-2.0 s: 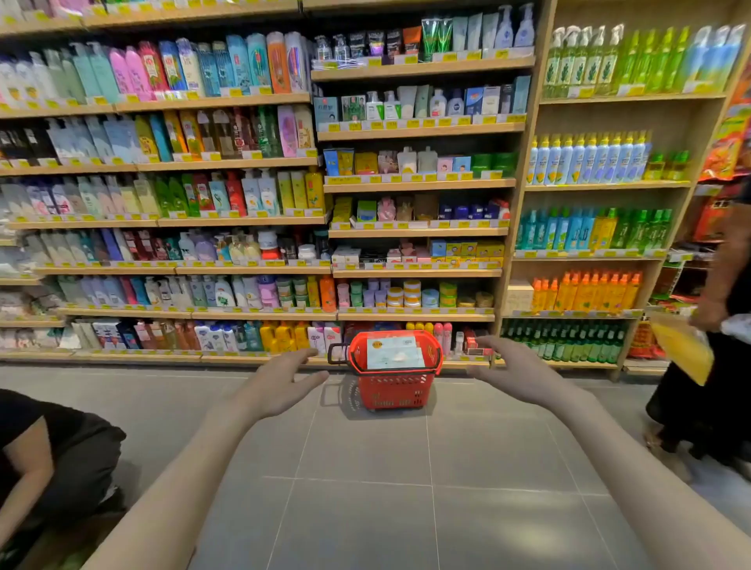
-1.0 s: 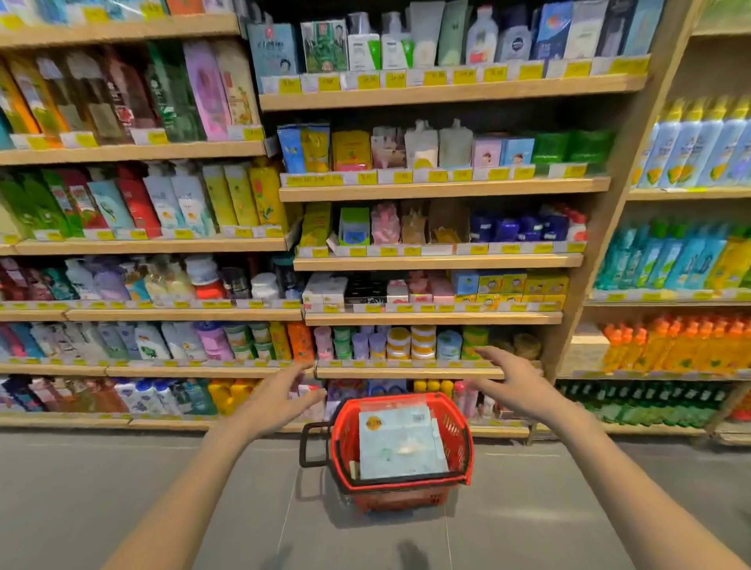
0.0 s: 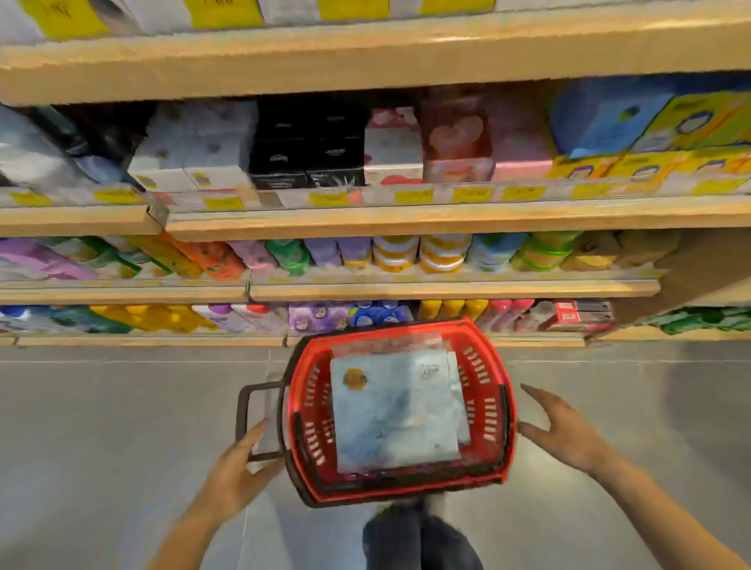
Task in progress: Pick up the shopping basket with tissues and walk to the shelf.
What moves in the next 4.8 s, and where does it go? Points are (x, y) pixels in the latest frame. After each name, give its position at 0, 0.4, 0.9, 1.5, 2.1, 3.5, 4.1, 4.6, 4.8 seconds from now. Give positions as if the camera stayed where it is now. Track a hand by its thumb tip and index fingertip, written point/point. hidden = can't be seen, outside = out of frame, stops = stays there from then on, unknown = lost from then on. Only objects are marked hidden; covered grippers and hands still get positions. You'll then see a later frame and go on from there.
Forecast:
red shopping basket: (399, 411) (399, 411) (399, 404) (353, 404) outside hidden hidden outside hidden
light blue tissue pack: (393, 408) (393, 408) (388, 402) (338, 394) outside hidden hidden hidden hidden
left hand: (283, 467)/(272, 421) (321, 425)/(291, 383) (318, 427)/(285, 376) (206, 427)/(151, 369) outside unknown
right hand: (504, 426)/(519, 385) (478, 406)/(488, 366) (462, 405)/(486, 350) (480, 376)/(500, 300) (252, 392)/(244, 231) unknown

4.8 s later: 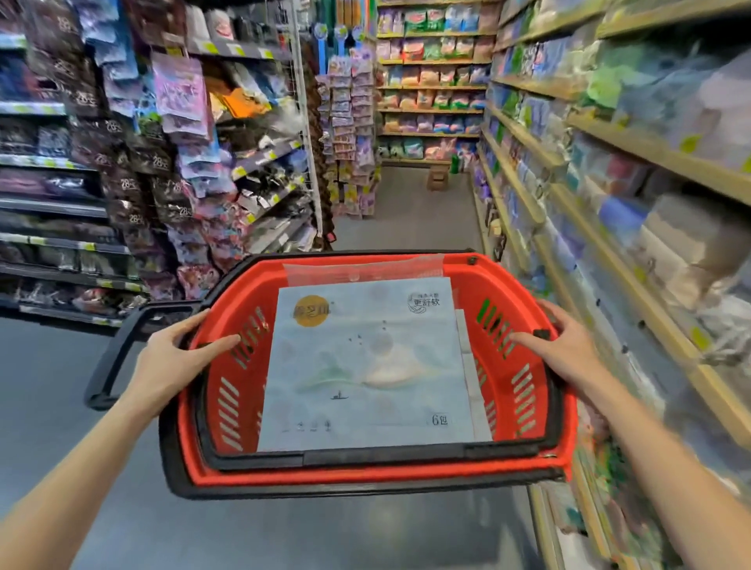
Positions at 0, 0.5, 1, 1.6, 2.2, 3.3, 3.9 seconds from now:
red shopping basket: (371, 373) (364, 265) (405, 238) (446, 247) (458, 288) (483, 372) (484, 371)
light blue tissue pack: (366, 362) (360, 254) (403, 228) (445, 235) (461, 273) (488, 360) (488, 357)
left hand: (243, 337)/(216, 311) (298, 217)/(284, 208) (365, 198)/(360, 191) (435, 205)/(442, 202) (466, 246)/(476, 245) (489, 330)/(497, 324) (483, 329)/(495, 324)
right hand: (509, 337)/(528, 300) (444, 252)/(465, 238) (466, 239)/(486, 232) (476, 262)/(499, 266) (472, 303)/(488, 311) (496, 399)/(514, 410) (491, 390)/(511, 402)

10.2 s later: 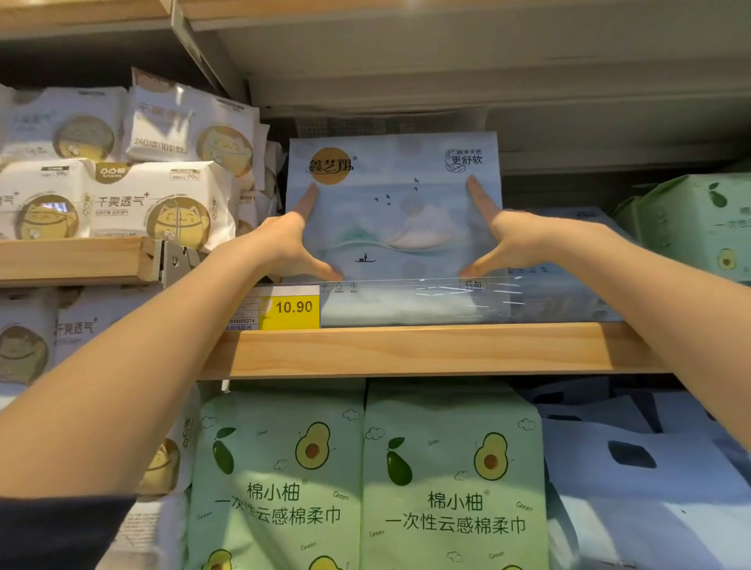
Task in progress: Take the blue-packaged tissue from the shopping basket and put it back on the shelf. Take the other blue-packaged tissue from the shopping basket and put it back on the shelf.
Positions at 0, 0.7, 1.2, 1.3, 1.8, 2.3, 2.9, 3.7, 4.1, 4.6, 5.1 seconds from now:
light blue tissue pack: (397, 228) (397, 234) (394, 245) (393, 246) (421, 233) stops
left hand: (341, 273)/(309, 180) (340, 269)/(305, 185) (337, 280)/(311, 197) (337, 277)/(312, 196) (359, 237)/(319, 159) (750, 536)/(490, 256) unknown
right hand: (459, 275)/(475, 174) (466, 271)/(485, 167) (463, 278)/(476, 187) (462, 280)/(476, 191) (526, 248)/(538, 168) outside unknown

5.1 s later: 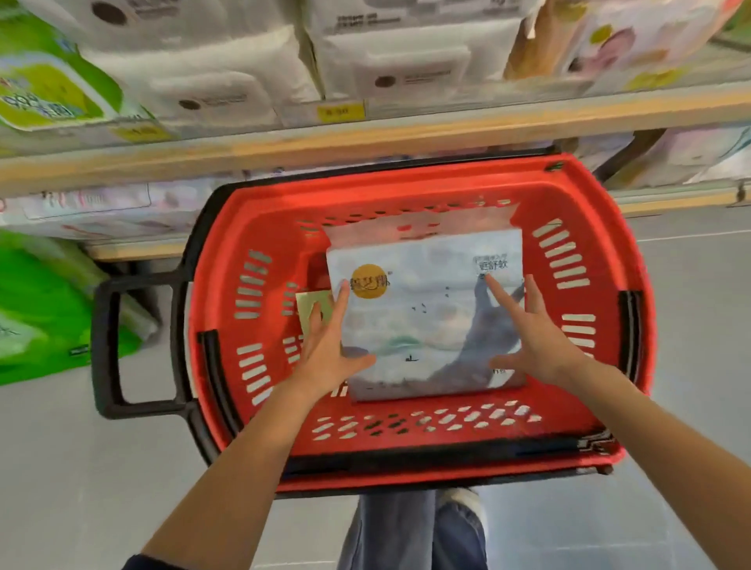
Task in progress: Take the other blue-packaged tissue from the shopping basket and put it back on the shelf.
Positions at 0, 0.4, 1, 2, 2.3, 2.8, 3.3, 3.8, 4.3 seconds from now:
light blue tissue pack: (429, 314) (428, 312) (444, 306) hidden hidden hidden hidden hidden hidden
left hand: (375, 353)/(342, 277) (383, 369)/(341, 277) (360, 397)/(253, 240) unknown
right hand: (495, 361)/(490, 272) (495, 357)/(489, 268) (544, 374)/(591, 214) unknown

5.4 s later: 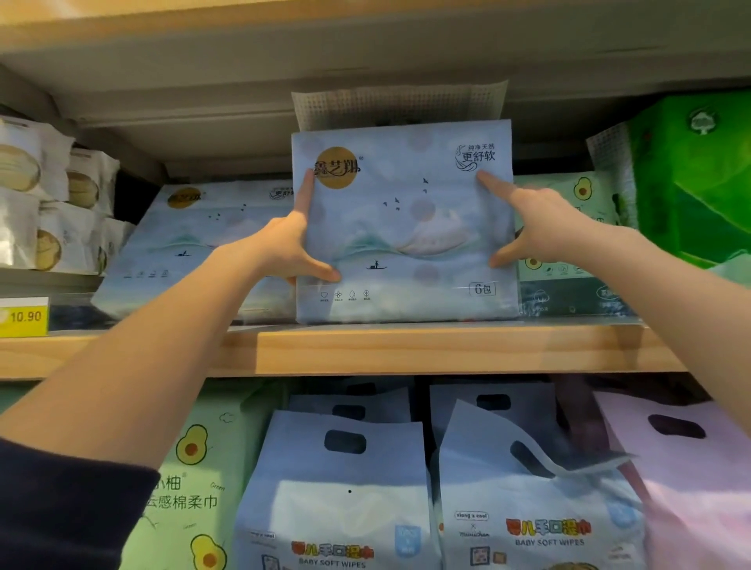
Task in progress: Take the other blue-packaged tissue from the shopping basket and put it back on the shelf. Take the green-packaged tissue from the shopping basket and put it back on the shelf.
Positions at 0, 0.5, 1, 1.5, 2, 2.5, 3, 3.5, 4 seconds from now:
left hand: (338, 275)/(306, 169) (329, 263)/(301, 173) (309, 288)/(289, 224) outside unknown
right hand: (488, 267)/(479, 170) (477, 254)/(484, 161) (503, 280)/(511, 203) outside unknown

